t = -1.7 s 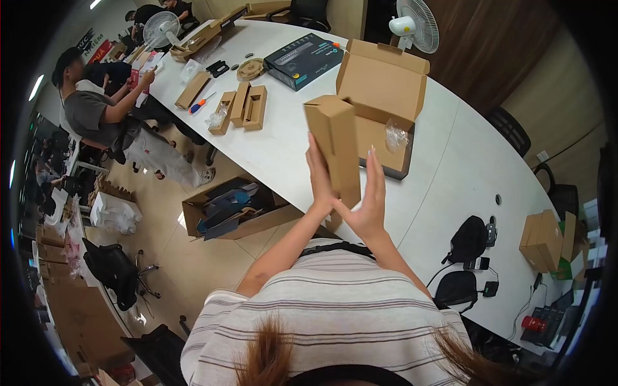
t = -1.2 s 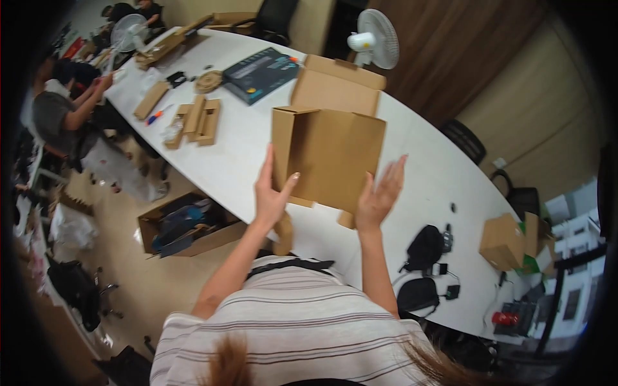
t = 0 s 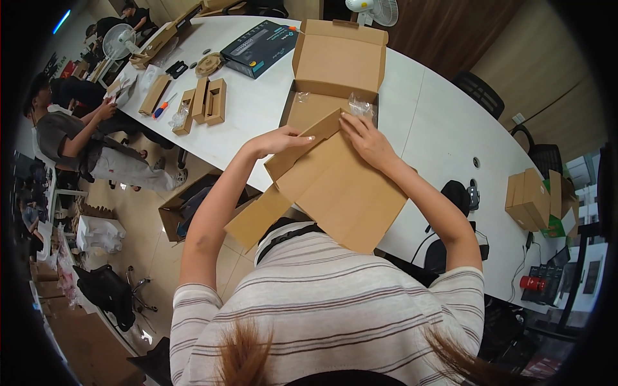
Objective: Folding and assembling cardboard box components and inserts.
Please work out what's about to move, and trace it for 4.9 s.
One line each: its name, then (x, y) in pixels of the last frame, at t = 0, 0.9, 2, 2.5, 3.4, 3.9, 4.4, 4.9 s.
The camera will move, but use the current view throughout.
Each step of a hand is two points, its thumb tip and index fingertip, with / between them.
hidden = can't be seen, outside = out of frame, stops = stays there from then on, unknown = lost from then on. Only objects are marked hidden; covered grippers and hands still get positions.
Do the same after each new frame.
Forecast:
large folding brown cardboard insert: (333, 183) (339, 160) (337, 159) (331, 158) (296, 123) (288, 114) (282, 107) (268, 116)
left hand: (314, 141)/(310, 144) (305, 141)/(314, 112) (284, 126)/(274, 136) (263, 131)/(271, 139) (231, 134)/(239, 126) (277, 152)/(274, 138) (282, 169)/(279, 146) (249, 151)/(258, 141)
right hand: (351, 141)/(341, 122) (354, 108)/(351, 100) (343, 105)/(326, 84) (373, 69)/(368, 74) (346, 127)/(378, 104) (322, 146)/(301, 112) (331, 136)/(307, 99) (287, 188)/(300, 118)

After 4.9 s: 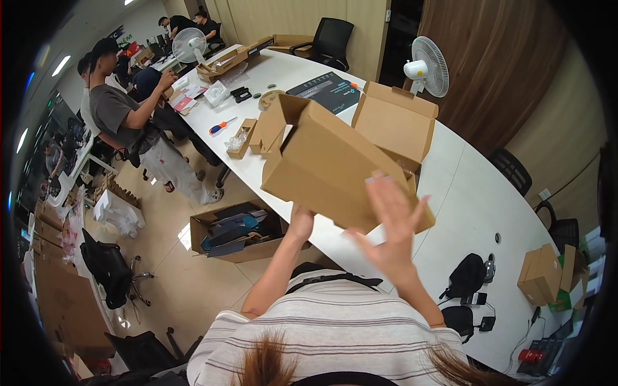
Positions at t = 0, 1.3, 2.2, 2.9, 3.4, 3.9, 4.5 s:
large folding brown cardboard insert: (333, 169) (378, 194) (369, 189) (378, 193) (372, 182) (348, 176) (364, 164)
left hand: (310, 194)/(318, 187) (332, 165)/(335, 152) (374, 186)/(339, 121) (378, 194)/(351, 109) (377, 177)/(364, 109) (352, 205)/(348, 192) (332, 189)/(306, 161)
right hand: (345, 233)/(373, 181) (390, 218)/(393, 182) (379, 210)/(394, 174) (420, 187)/(448, 144) (409, 195)/(409, 165) (393, 195)/(397, 182) (412, 213)/(407, 198)

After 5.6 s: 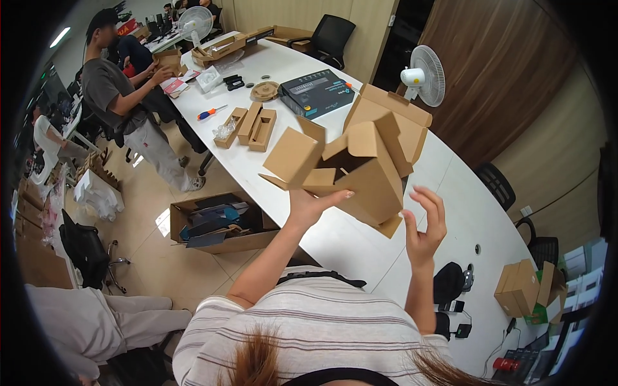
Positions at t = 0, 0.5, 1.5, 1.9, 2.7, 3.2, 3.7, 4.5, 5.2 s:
large folding brown cardboard insert: (359, 176) (364, 199) (367, 207) (367, 207) (368, 187) (356, 175) (356, 180) (359, 208) (352, 191)
left hand: (346, 195)/(330, 165) (362, 208)/(353, 182) (354, 186)/(346, 168) (357, 187)/(349, 169) (332, 162)/(331, 151) (350, 179)/(347, 164) (362, 191)/(358, 181) (362, 205)/(359, 186) (352, 182)/(349, 179)
right hand: (401, 208)/(412, 198) (375, 171)/(374, 160) (344, 171)/(353, 154) (345, 176)/(349, 158) (392, 188)/(391, 173) (389, 168)/(373, 169) (374, 206)/(393, 172) (372, 215)/(371, 208) (361, 181)/(390, 142)

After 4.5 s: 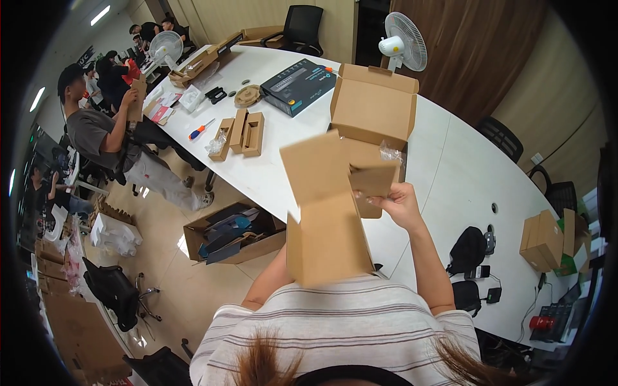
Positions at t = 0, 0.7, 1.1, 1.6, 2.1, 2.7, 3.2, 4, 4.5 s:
large folding brown cardboard insert: (352, 193) (343, 177) (344, 192) (335, 183) (336, 189) (315, 168) (313, 166) (309, 158) (320, 160)
left hand: (354, 190)/(347, 172) (343, 167)/(340, 164) (327, 168)/(327, 162) (298, 180)/(319, 164) (290, 173)/(312, 161) (276, 161)/(293, 155) (295, 157)/(300, 152) (297, 161)/(301, 154) (291, 160)/(296, 153)
right hand: (368, 198)/(365, 191) (347, 165)/(367, 119) (328, 169)/(323, 164) (337, 183)/(317, 166) (336, 190)/(322, 164) (377, 198)/(379, 173) (351, 210)/(353, 180) (347, 200)/(359, 179) (397, 185)/(377, 171)

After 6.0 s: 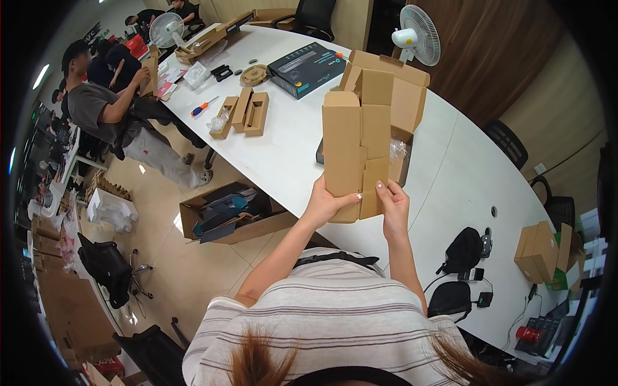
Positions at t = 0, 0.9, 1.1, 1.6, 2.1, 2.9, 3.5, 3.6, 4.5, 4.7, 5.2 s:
large folding brown cardboard insert: (355, 150) (330, 159) (327, 158) (296, 161) (356, 174) (262, 217) (252, 196) (255, 200) hidden hidden hidden
left hand: (359, 196)/(351, 172) (345, 186)/(342, 182) (343, 183)/(342, 180) (334, 177)/(331, 165) (358, 187)/(360, 177) (263, 222)/(272, 217) (257, 231)/(261, 229) (259, 231)/(262, 230) (257, 236)/(259, 234) (251, 224)/(252, 223) (300, 200)/(297, 183)
right hand: (379, 183)/(374, 177) (361, 197)/(365, 196) (364, 194)/(368, 190) (367, 197)/(366, 178) (385, 199)/(380, 194) (263, 222)/(267, 214) (258, 199)/(260, 190) (259, 201)/(261, 194) (273, 181)/(277, 165) (262, 214)/(263, 196) (345, 197)/(349, 195)

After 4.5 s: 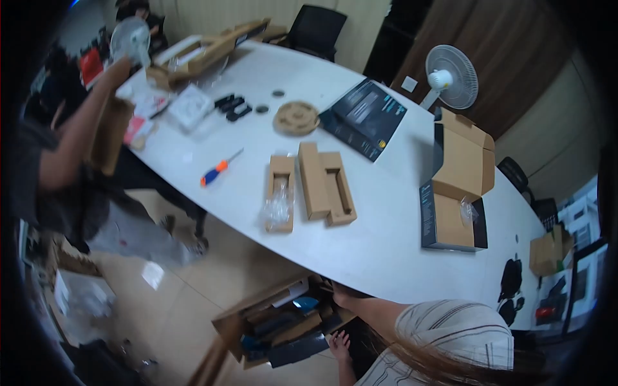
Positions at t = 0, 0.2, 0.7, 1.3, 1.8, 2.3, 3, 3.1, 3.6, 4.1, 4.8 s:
narrow cardboard tray with empty slot: (337, 188) (337, 188) (337, 188) (337, 188) (337, 188) (341, 204) (439, 294) (448, 290) (497, 267) (496, 270) (496, 273)
left hand: (335, 337)/(332, 334) (330, 330)/(325, 327) (391, 290)/(385, 274) (402, 297)/(390, 269) (392, 281)/(383, 262) (350, 239)/(341, 227) (410, 306)/(405, 299) (425, 300)/(419, 294) (455, 279)/(443, 270) (469, 261)/(457, 265) (469, 260)/(457, 266)
right hand: (326, 268)/(326, 247) (339, 315)/(333, 295) (438, 275)/(436, 270) (449, 259)/(457, 244) (452, 265)/(456, 263) (450, 267)/(455, 261) (434, 288)/(436, 274) (445, 281)/(441, 273) (504, 276)/(506, 247) (507, 274)/(508, 255) (504, 282)/(512, 259)

